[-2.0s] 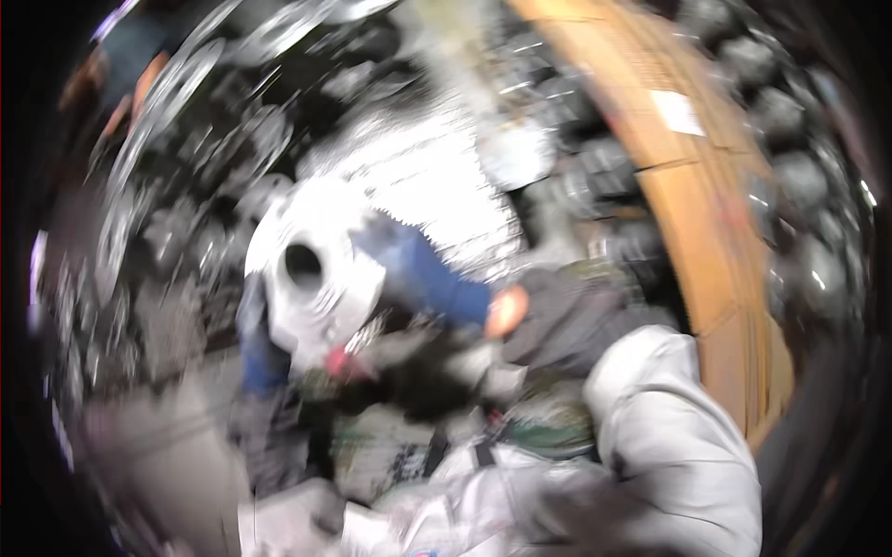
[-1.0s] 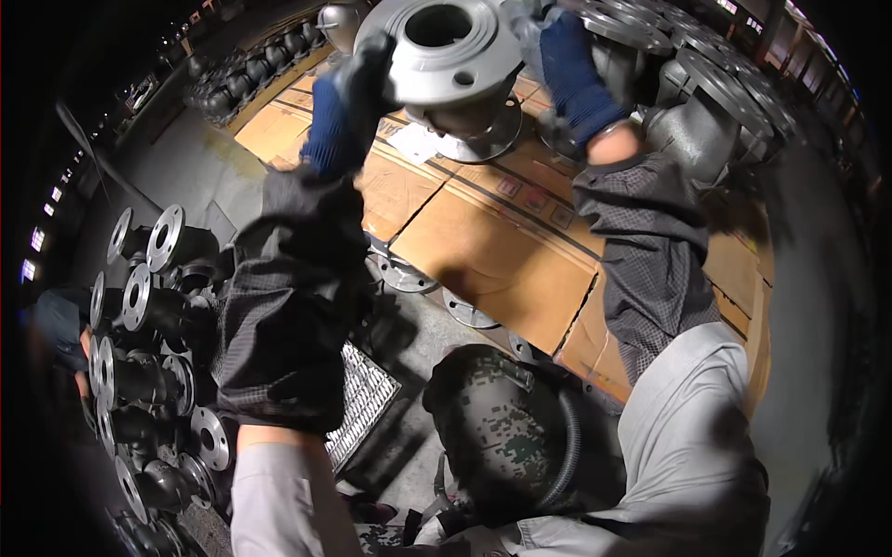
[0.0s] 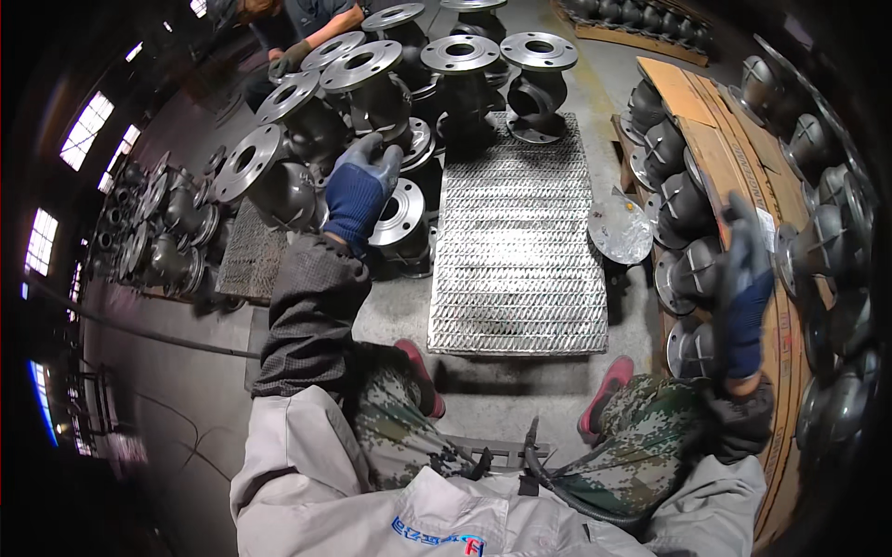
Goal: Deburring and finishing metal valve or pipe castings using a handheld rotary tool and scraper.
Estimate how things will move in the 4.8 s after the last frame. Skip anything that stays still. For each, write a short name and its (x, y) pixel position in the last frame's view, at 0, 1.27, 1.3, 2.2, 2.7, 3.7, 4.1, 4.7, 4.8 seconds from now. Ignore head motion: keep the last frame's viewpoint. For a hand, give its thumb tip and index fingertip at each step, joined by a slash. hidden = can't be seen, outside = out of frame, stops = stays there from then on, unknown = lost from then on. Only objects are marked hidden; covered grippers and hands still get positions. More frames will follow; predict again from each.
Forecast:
gray flanged valve casting: (374, 97) (540, 207) (536, 218) (528, 342) (526, 286) (510, 278) (584, 310) (594, 325) (587, 329)
thin metal scraper blade: hidden hidden hidden (618, 300) (613, 242) (641, 274) (664, 276) (678, 279) (677, 285)
left hand: (408, 146)/(389, 136) (527, 215)/(549, 176) (529, 226)/(546, 193) (533, 406)/(552, 360) (525, 347)/(539, 307) (445, 208)/(476, 220) (529, 242)/(548, 251) (572, 314)/(569, 266) (561, 309)/(560, 264)
right hand: (748, 233)/(750, 207) (653, 278)/(654, 254) (655, 276)/(654, 253) (585, 340)/(576, 303) (588, 236)/(578, 242) (624, 254)/(599, 262) (644, 269)/(629, 276) (652, 278)/(639, 287) (649, 287)/(637, 299)

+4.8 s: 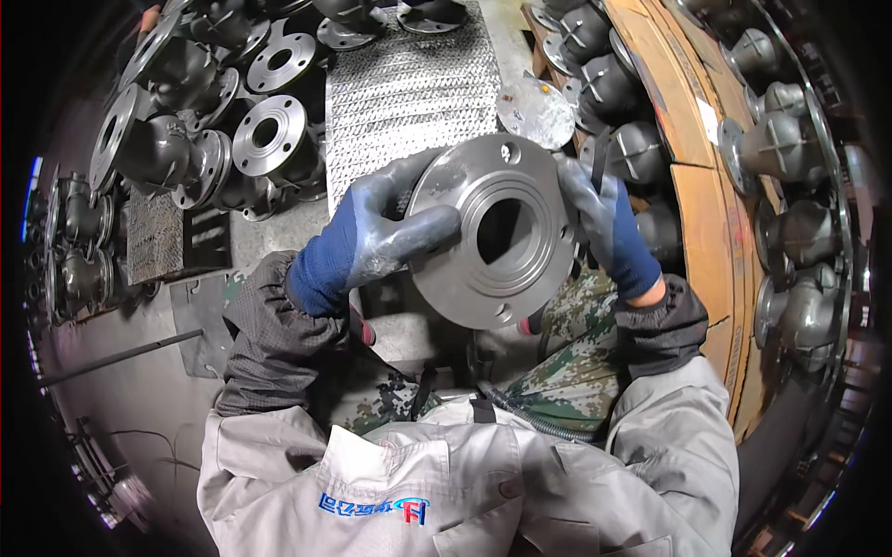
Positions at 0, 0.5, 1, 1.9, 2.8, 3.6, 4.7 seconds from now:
gray flanged valve casting: (493, 231) (454, 190) (438, 203) stops
thin metal scraper blade: (599, 164) (581, 171) (559, 179) (625, 197) (615, 207) (613, 211) (616, 200)
left hand: (454, 211)/(445, 156) (442, 156)/(431, 90) (444, 169)/(486, 109) (452, 177)/(491, 109) (438, 164)/(493, 107) (446, 164)/(489, 105) (438, 166)/(487, 107)
right hand: (564, 169)/(551, 184) (550, 220)/(530, 219) (568, 185)/(555, 163) (577, 185)/(544, 164) (581, 202)/(535, 165) (571, 202)/(530, 149) (574, 206)/(536, 184)

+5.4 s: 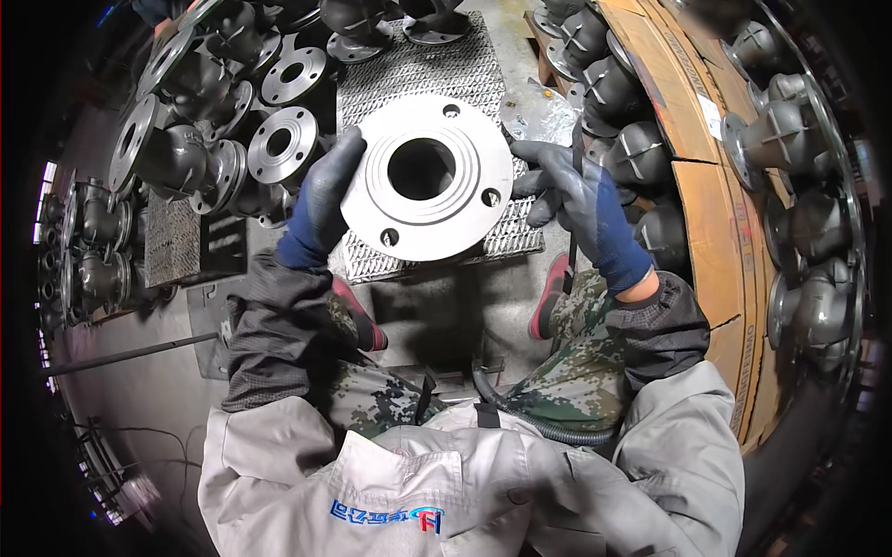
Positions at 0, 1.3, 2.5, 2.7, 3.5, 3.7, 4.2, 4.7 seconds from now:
gray flanged valve casting: (426, 177) (410, 204) (371, 257) (383, 240) (353, 237) (352, 238) (367, 230) (435, 209)
thin metal scraper blade: (577, 174) (531, 151) (499, 298) (497, 286) (484, 262) (482, 259) (490, 274) (528, 242)
left hand: (362, 143)/(386, 136) (361, 217)/(325, 161) (300, 262)/(286, 222) (317, 242)/(298, 190) (283, 261)/(272, 225) (282, 249)/(274, 222) (290, 237)/(284, 202) (350, 216)/(352, 196)
right hand: (549, 152)/(520, 155) (504, 142)/(473, 138) (465, 250)/(451, 218) (468, 229)/(466, 209) (463, 200)/(450, 210) (463, 198)/(445, 205) (465, 217)/(454, 199) (551, 161)/(541, 168)

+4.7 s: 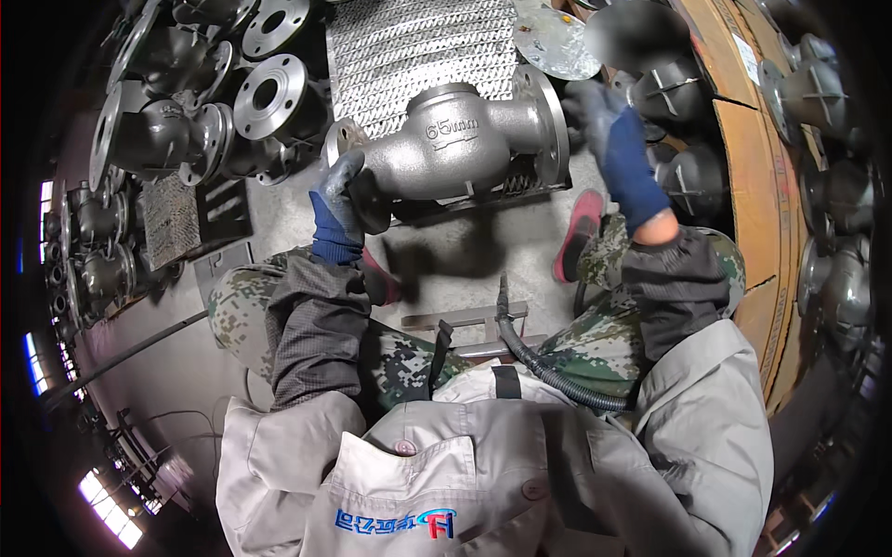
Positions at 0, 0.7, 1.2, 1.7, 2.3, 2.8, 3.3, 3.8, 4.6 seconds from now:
gray flanged valve casting: (446, 146) (452, 156) (453, 163) (455, 165) (454, 164) (453, 152) stops
thin metal scraper blade: (555, 180) (629, 118) (603, 116) (605, 118) (603, 119) (591, 72) (530, 171) stops
left hand: (348, 162)/(350, 140) (368, 178)/(357, 149) (344, 182)/(351, 173) (354, 188)/(367, 186) (349, 182)/(357, 174) (362, 175)/(353, 153) (358, 172)/(364, 154) (364, 169)/(364, 152) (363, 173)/(368, 166)
right hand: (579, 89)/(566, 97) (645, 159)/(637, 130) (584, 101)/(573, 84) (583, 104)/(576, 85) (575, 99)/(572, 84) (606, 97)/(590, 65) (547, 201)/(524, 153) stops

